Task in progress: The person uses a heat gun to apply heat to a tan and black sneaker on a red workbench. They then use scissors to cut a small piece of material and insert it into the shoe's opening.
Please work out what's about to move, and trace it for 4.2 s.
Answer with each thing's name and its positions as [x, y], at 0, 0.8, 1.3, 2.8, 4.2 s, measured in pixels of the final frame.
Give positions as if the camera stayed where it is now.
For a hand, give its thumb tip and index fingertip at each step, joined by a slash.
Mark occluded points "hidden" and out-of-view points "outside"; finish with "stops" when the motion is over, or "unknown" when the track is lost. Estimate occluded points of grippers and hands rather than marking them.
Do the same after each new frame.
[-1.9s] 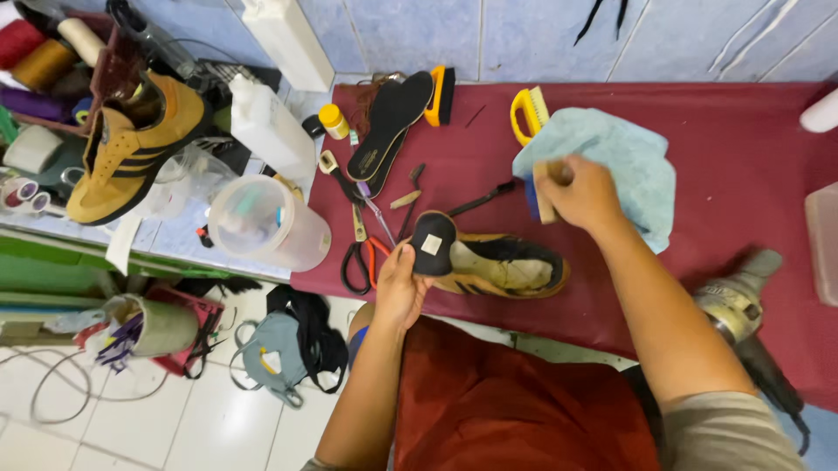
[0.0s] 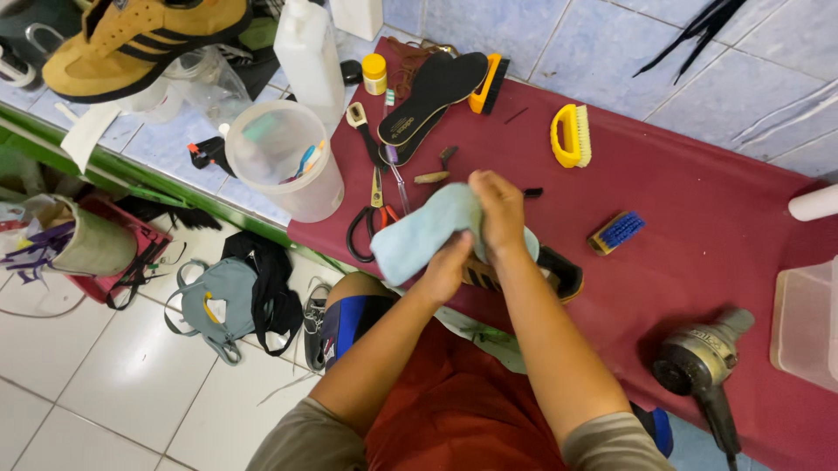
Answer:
tan and black sneaker: [524, 272] [499, 262] [523, 261] [525, 274] [559, 284]
metal heat gun: [700, 356] [700, 356] [700, 356] [619, 333] [696, 357]
light blue cloth: [429, 232] [479, 163] [644, 196] stops
left hand: [471, 235]/[479, 215] [463, 233]/[480, 225] [479, 262]/[471, 233] [498, 235]/[513, 229] [537, 288]/[535, 256]
right hand: [473, 180]/[475, 203] [569, 143]/[552, 147] [790, 357]/[811, 333] [576, 384]/[572, 375] [648, 398]/[642, 420]

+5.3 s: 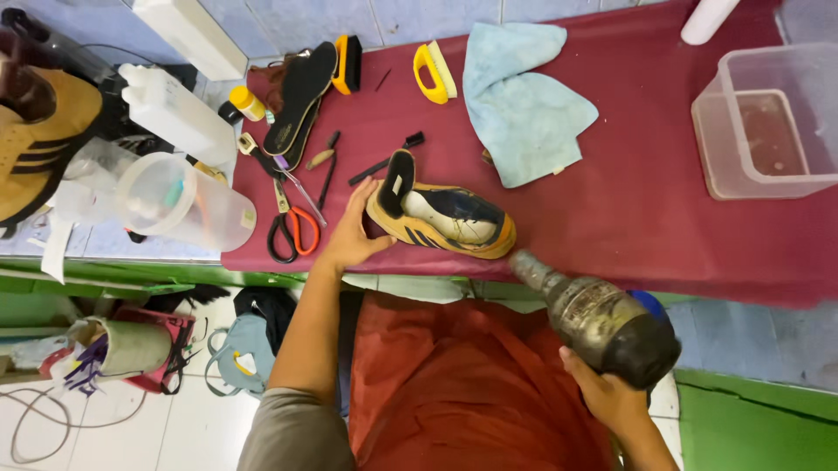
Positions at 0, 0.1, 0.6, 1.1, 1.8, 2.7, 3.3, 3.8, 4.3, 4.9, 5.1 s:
tan and black sneaker: [441, 216] [442, 215] [438, 201] [434, 203] [430, 188] [428, 192] [424, 192] [422, 188] [426, 188] [429, 189] [435, 190]
metal heat gun: [600, 321] [598, 325] [561, 277] [580, 273] [587, 241] [533, 210] [526, 210] [538, 214] [570, 218] [530, 250] [554, 242]
left hand: [401, 246]/[381, 185] [402, 248]/[374, 189] [407, 251]/[366, 207] [402, 259]/[376, 205] [385, 229]/[364, 204] [387, 233]/[365, 210] [385, 233]/[366, 213] [383, 230]/[365, 211] [385, 230]/[368, 210] [382, 231]/[367, 211] [372, 224]/[358, 201]
right hand: [565, 361]/[571, 359] [560, 364]/[578, 341] [528, 322]/[540, 311] [541, 312]/[543, 340] [550, 282]/[553, 318] [505, 259]/[518, 259] [502, 257]/[514, 254] [512, 262]/[526, 245] [540, 264]/[550, 271] [502, 294]/[508, 280] [525, 290]/[534, 306]

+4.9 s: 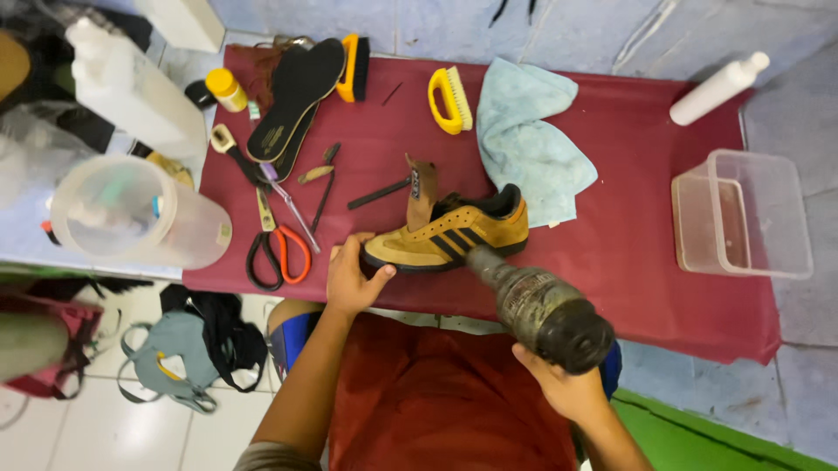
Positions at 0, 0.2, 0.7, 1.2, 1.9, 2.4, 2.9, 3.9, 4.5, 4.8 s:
tan and black sneaker: [446, 234] [450, 235] [447, 237] [443, 243] [440, 267] [438, 273] [438, 275] [442, 273] stops
metal heat gun: [543, 311] [566, 304] [626, 306] [633, 297] [594, 322] [547, 280] [547, 267] [544, 288] [553, 271] [542, 279]
left hand: [395, 275]/[374, 245] [386, 266]/[366, 234] [377, 253]/[367, 225] [378, 262]/[366, 232] [381, 291]/[367, 253] [396, 280]/[411, 238] [402, 275]/[416, 233] [397, 287]/[420, 230] stops
right hand: [519, 357]/[523, 341] [540, 354]/[544, 368] [596, 343]/[590, 370] [606, 336]/[600, 369] [589, 384]/[586, 365] [534, 331]/[523, 329] [532, 314]/[524, 332] [529, 334]/[522, 364] [536, 320]/[523, 324] [529, 325]/[522, 362]

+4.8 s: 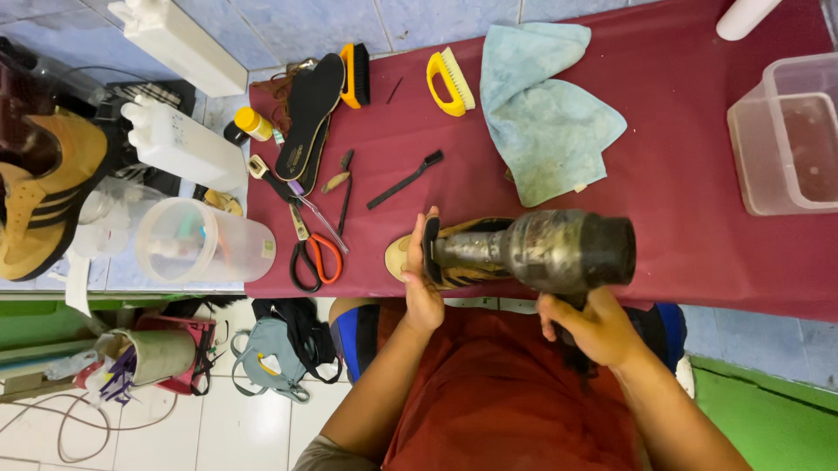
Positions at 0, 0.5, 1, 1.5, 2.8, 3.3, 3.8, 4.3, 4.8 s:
tan and black sneaker: [458, 260] [458, 256] [479, 248] [478, 245] [489, 231] [489, 224] [478, 202] [478, 204] [470, 191]
metal heat gun: [553, 251] [579, 257] [666, 305] [648, 309] [590, 325] [645, 332] [594, 355] [566, 356] [592, 340]
left hand: [400, 282]/[422, 221] [403, 291]/[418, 227] [534, 322]/[530, 315] [540, 265]/[530, 256] [551, 201]/[532, 210] [545, 224]/[526, 224] [452, 269]/[454, 265] [439, 299]/[432, 263] [477, 278]/[441, 259]
right hand: [542, 300]/[543, 340] [556, 310]/[565, 348] [636, 350]/[633, 380] [615, 346]/[614, 373] [573, 370]/[600, 326] [614, 369]/[613, 352] [578, 402]/[569, 375] [557, 325]/[488, 303] [555, 376]/[557, 357]

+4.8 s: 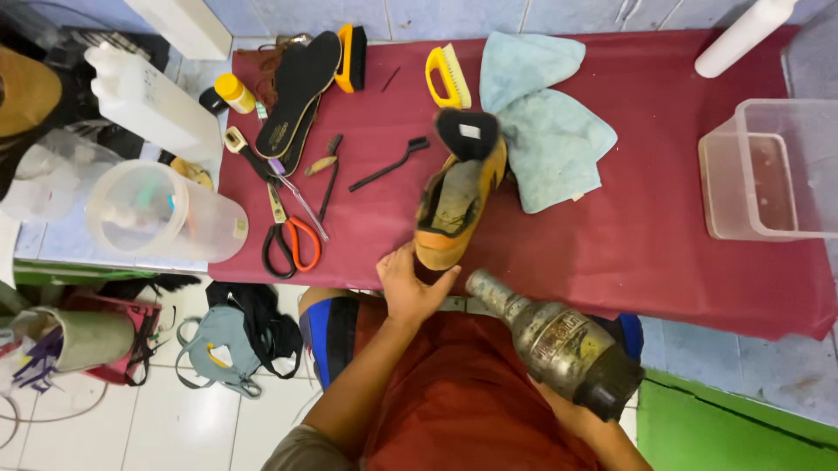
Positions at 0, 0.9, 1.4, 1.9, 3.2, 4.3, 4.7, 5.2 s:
tan and black sneaker: [460, 191] [419, 220] [412, 222] [411, 220] [413, 217] [420, 226] [412, 215] [413, 225]
metal heat gun: [563, 347] [518, 289] [508, 272] [505, 257] [427, 322] [585, 261] [550, 263] [565, 207]
left hand: [459, 278]/[424, 256] [373, 278]/[372, 261] [373, 282]/[371, 261] [379, 276]/[372, 264] [381, 275]/[368, 274] [373, 273]/[353, 240] [363, 268]/[362, 259] [353, 264]/[341, 234]
right hand: [525, 380]/[528, 362] [496, 339]/[504, 301] [488, 324]/[496, 295] [490, 312]/[499, 290] [450, 346]/[447, 329] [558, 309]/[563, 341] [529, 312]/[533, 339] [536, 257]/[532, 279]

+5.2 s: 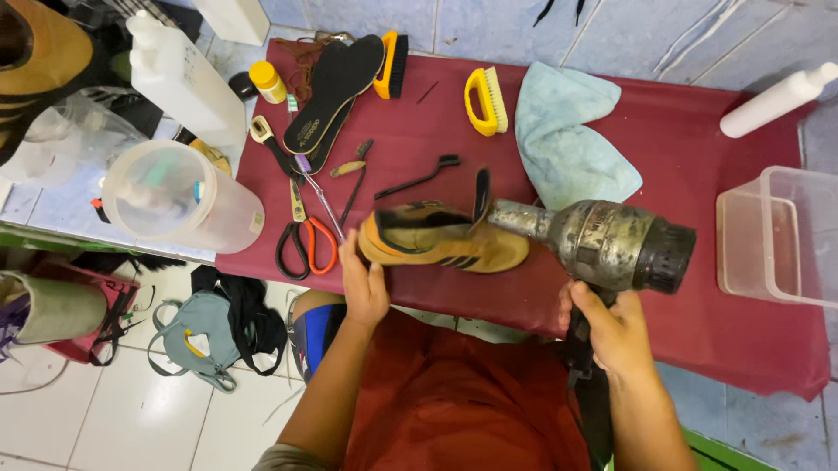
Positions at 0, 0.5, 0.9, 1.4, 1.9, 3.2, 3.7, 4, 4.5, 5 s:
tan and black sneaker: [441, 238] [449, 237] [460, 242] [465, 245] [450, 247] [447, 247] [447, 245] [448, 245] [448, 245] [442, 242]
metal heat gun: [605, 243] [588, 322] [526, 338] [533, 337] [603, 266] [580, 226] [578, 224] [577, 227] [581, 226] [607, 266]
left hand: [376, 270]/[366, 238] [472, 271]/[459, 252] [443, 248]/[448, 257] [446, 252]/[447, 265] [424, 266]/[431, 247] [425, 270]/[426, 233] [425, 271]/[425, 234] [426, 273]/[429, 233] [423, 276]/[428, 234] [397, 249]/[363, 230]
right hand: [569, 289]/[562, 309] [559, 362]/[553, 383] [505, 384]/[521, 343] [508, 386]/[517, 354] [571, 311]/[568, 352] [555, 273]/[556, 310] [551, 269]/[553, 304] [549, 272]/[551, 307] [552, 274]/[553, 310] [577, 307]/[574, 347]

